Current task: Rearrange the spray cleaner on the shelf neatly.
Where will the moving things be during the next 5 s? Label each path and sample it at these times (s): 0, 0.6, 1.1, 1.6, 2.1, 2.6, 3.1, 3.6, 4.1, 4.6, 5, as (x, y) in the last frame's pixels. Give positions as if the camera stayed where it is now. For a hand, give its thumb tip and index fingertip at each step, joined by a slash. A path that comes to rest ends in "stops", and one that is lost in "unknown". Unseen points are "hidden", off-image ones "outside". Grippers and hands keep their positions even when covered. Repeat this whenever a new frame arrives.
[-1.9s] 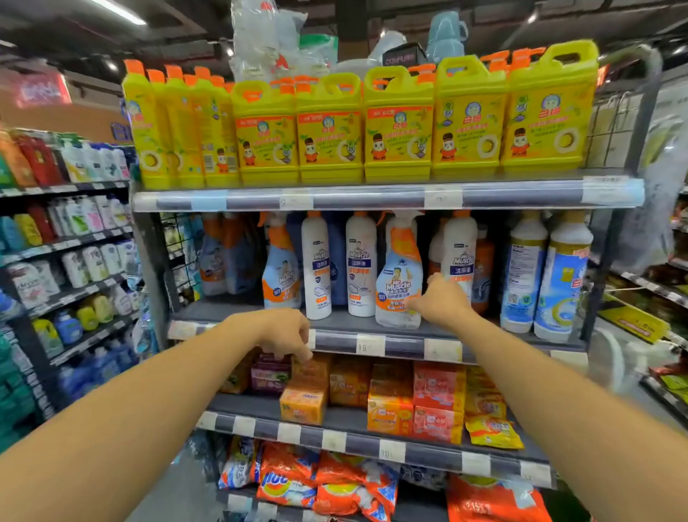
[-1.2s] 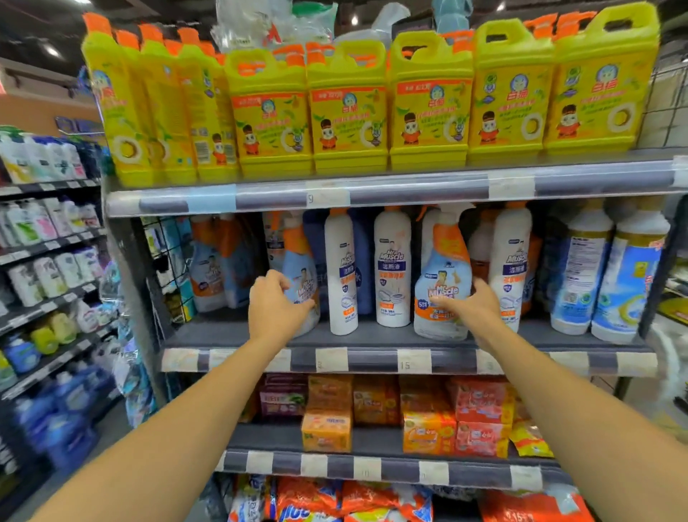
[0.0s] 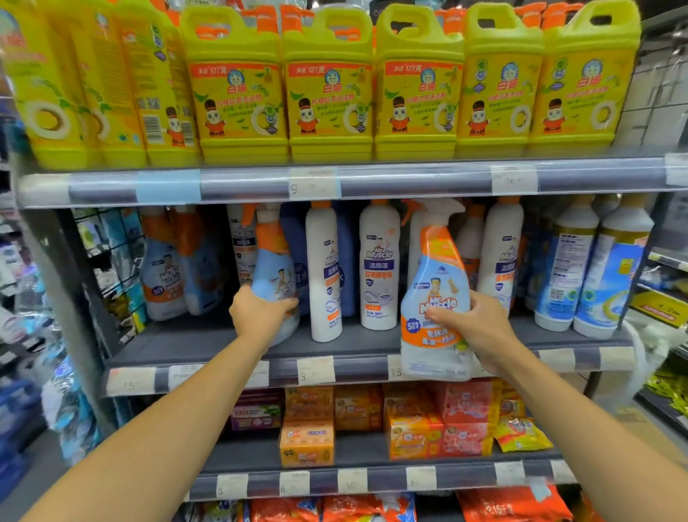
blue and orange spray cleaner: (272, 276) (196, 284) (157, 282) (155, 275) (159, 267) (152, 269) (90, 276) (90, 276) hidden hidden hidden
blue and orange spray cleaner: (435, 294) (326, 337) (251, 337) (234, 329) (241, 326) (196, 325) (158, 292) (149, 284) (143, 282) (150, 283) (146, 287)
left hand: (299, 298)/(268, 292) (215, 312)/(203, 296) (175, 317)/(172, 295) (209, 312)/(132, 287) (197, 302)/(139, 273) (183, 305)/(150, 294) (144, 347)/(131, 326) (153, 344)/(131, 308) (173, 340)/(114, 295) (179, 329)/(115, 313) (179, 338)/(122, 322)
right hand: (426, 313)/(430, 298) (322, 365)/(327, 338) (246, 366)/(260, 342) (228, 354)/(249, 331) (237, 352)/(255, 331) (189, 346)/(210, 329) (146, 311)/(170, 295) (145, 308)/(172, 288) (153, 323)/(167, 298) (178, 328)/(186, 317) (198, 337)/(209, 319)

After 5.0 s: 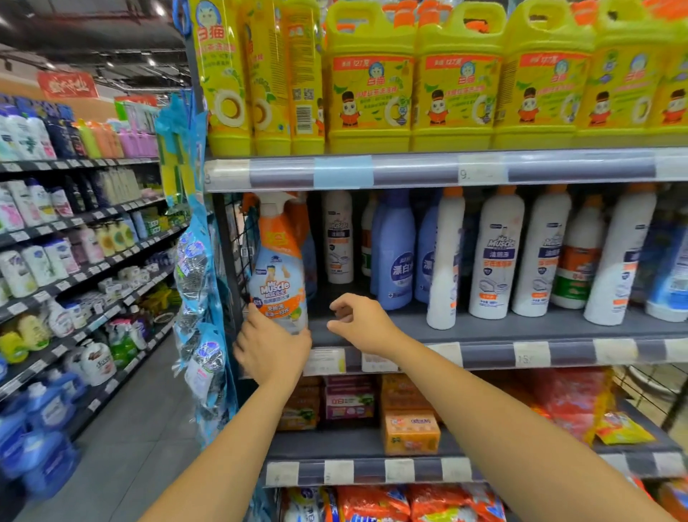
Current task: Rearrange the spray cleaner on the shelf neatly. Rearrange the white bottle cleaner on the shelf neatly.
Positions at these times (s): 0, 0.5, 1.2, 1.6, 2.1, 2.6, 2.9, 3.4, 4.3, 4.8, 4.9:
white cleaner bottle with orange cap: (445, 259) (445, 259) (445, 259) (446, 260) (440, 261) (417, 265) (380, 266) (337, 261) (339, 251) (340, 245) (340, 244)
white cleaner bottle with orange cap: (620, 255) (620, 255) (620, 255) (617, 257) (627, 258) (630, 256) (588, 257) (468, 263) (426, 260) (433, 260) (434, 259)
left hand: (305, 323)/(250, 308) (430, 342)/(416, 312) (462, 319)/(419, 283) (463, 288)/(433, 274) (461, 284)/(435, 276) (434, 287)/(419, 274) (396, 289)/(383, 271) (354, 283)/(338, 267) (358, 288)/(324, 277) (355, 272)/(332, 265) (354, 271)/(330, 263)
right hand: (327, 322)/(330, 306) (482, 337)/(477, 300) (616, 301)/(652, 274) (597, 282)/(613, 264) (592, 283)/(610, 265) (585, 270)/(602, 260) (544, 272)/(556, 261) (436, 284)/(450, 265) (397, 287)/(419, 267) (403, 284)/(427, 268) (404, 288)/(427, 270)

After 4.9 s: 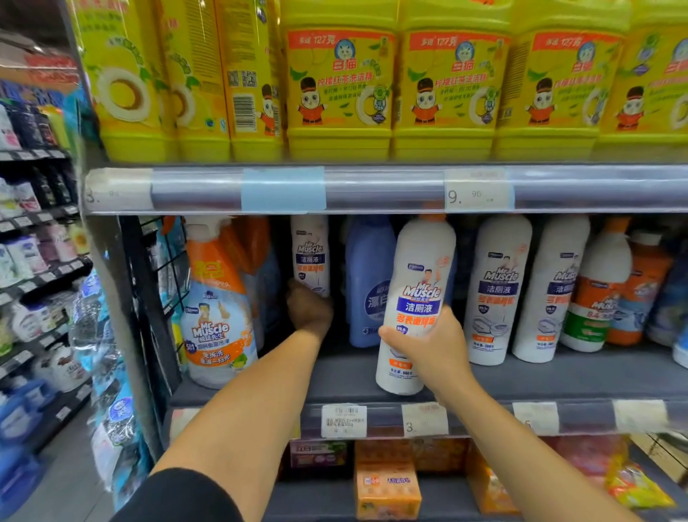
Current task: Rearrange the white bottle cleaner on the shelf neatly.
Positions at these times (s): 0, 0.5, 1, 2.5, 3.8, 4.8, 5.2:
white cleaner bottle with orange cap: (311, 264) (311, 265) (296, 268) hidden hidden hidden hidden
white cleaner bottle with orange cap: (415, 301) (402, 306) (326, 296) (307, 267) (316, 274) stops
white cleaner bottle with orange cap: (498, 288) (498, 288) (498, 288) (498, 288) (498, 288) (498, 292) (429, 302)
white cleaner bottle with orange cap: (550, 287) (550, 287) (550, 287) (550, 287) (550, 287) (554, 290) (520, 301)
left hand: (327, 295)/(300, 285) (337, 314)/(308, 305) (321, 427)/(306, 377) (321, 424)/(306, 373) (500, 367)/(472, 326) (517, 320)/(467, 300) (452, 330)/(402, 307)
right hand: (378, 332)/(408, 310) (368, 338)/(396, 312) (302, 325)/(329, 298) (292, 325)/(325, 306) (589, 380)/(595, 337) (522, 312)/(553, 302) (481, 321)/(518, 311)

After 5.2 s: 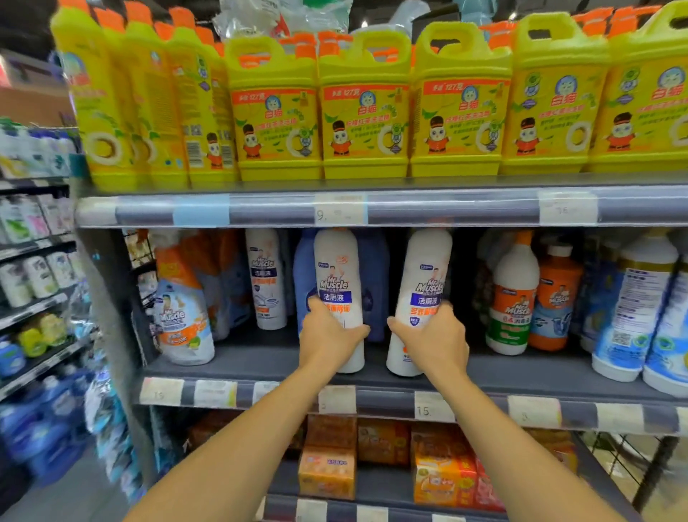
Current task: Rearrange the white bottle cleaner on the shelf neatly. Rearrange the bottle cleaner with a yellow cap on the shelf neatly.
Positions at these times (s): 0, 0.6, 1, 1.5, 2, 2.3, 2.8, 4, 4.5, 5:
white cleaner bottle with orange cap: (339, 299) (257, 292) (259, 285) (267, 280) stops
white cleaner bottle with orange cap: (419, 301) (335, 300) (314, 299) (305, 301) (289, 297) (259, 296) (249, 294) (249, 302) stops
left hand: (367, 325)/(328, 304) (281, 317)/(245, 298) (279, 308)/(248, 291) (285, 306)/(254, 289) (270, 324)/(252, 311) (232, 381)/(231, 369) (236, 408)/(226, 373) (240, 408)/(230, 375) (356, 394)/(351, 363) (494, 413)/(492, 378)
right hand: (389, 318)/(425, 311) (308, 319)/(344, 311) (289, 318)/(324, 311) (281, 322)/(316, 312) (263, 317)/(300, 308) (234, 317)/(274, 308) (223, 322)/(267, 307) (263, 377)/(282, 353) (385, 390)/(398, 361) (583, 419)/(612, 392)

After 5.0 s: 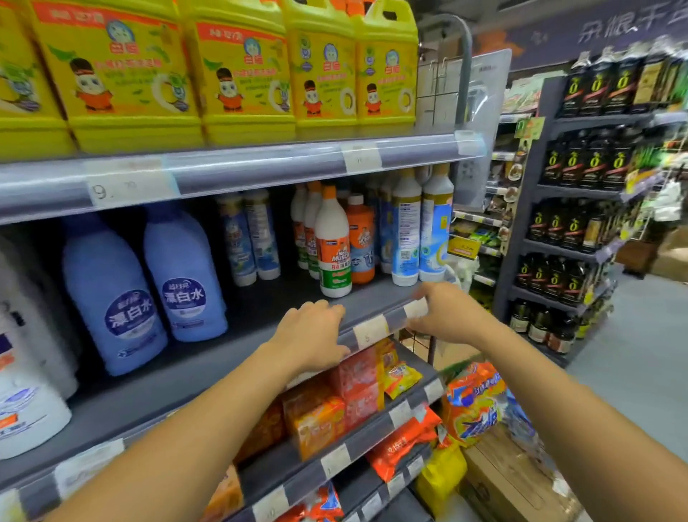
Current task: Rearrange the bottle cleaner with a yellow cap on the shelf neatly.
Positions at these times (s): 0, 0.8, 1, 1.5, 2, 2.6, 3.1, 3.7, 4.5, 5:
blue-label bottle with yellow cap: (405, 229) (412, 226) (411, 227) (415, 227) (401, 242) (253, 287) (220, 285) (240, 266) (246, 253) (240, 245)
blue-label bottle with yellow cap: (435, 224) (441, 223) (440, 223) (449, 223) (453, 222) (325, 258) (265, 260) (277, 243) (271, 238) (269, 240)
left hand: (350, 346)/(339, 319) (423, 248)/(392, 230) (423, 237)/(391, 226) (430, 247)/(402, 231) (412, 260)/(385, 235) (283, 303)/(241, 287) (254, 303)/(210, 281) (262, 276)/(238, 255) (267, 273)/(238, 251) (267, 281)/(239, 273)
right hand: (404, 319)/(413, 293) (419, 237)/(437, 224) (417, 233)/(434, 221) (427, 236)/(440, 218) (426, 248)/(438, 215) (304, 289)/(316, 244) (253, 282)/(258, 255) (259, 252)/(282, 235) (259, 264)/(273, 241) (268, 283)/(272, 263)

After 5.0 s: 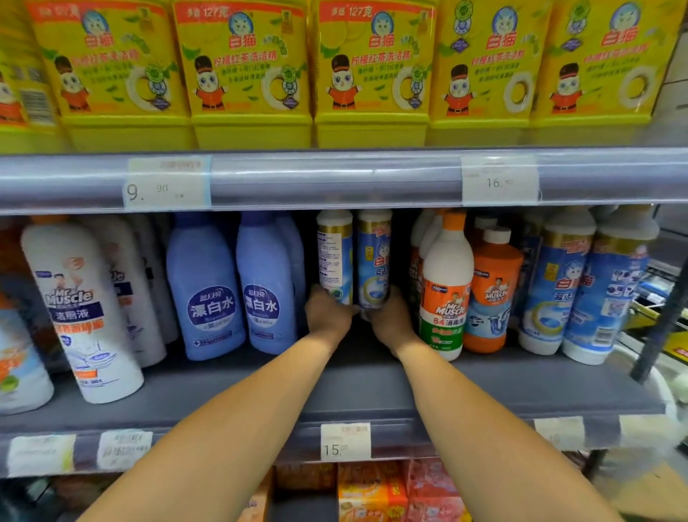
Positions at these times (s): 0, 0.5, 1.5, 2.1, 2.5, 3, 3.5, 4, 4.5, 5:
blue-label bottle with yellow cap: (335, 262) (339, 263) (356, 260) stops
blue-label bottle with yellow cap: (557, 280) (557, 280) (557, 280) (557, 280) (568, 280) (543, 279) (562, 281) (572, 307) (405, 359) (296, 309)
blue-label bottle with yellow cap: (608, 284) (608, 284) (608, 284) (608, 284) (608, 285) (601, 285) (613, 286) (679, 319) (545, 345) (364, 296)
left hand: (358, 309)/(333, 290) (350, 308)/(341, 292) (393, 379)/(385, 347) (573, 393)/(552, 369) (583, 346)/(546, 307) (570, 300)/(527, 276) (588, 308)/(569, 288) (614, 347)/(569, 299) (469, 392)/(413, 360) (346, 336)/(301, 299)
right hand: (360, 310)/(374, 287) (361, 307)/(376, 289) (432, 369)/(430, 345) (645, 401)/(640, 360) (600, 333)/(627, 305) (583, 287)/(613, 272) (594, 294)/(631, 272) (637, 351)/outside (528, 396)/(577, 330) (367, 344)/(378, 284)

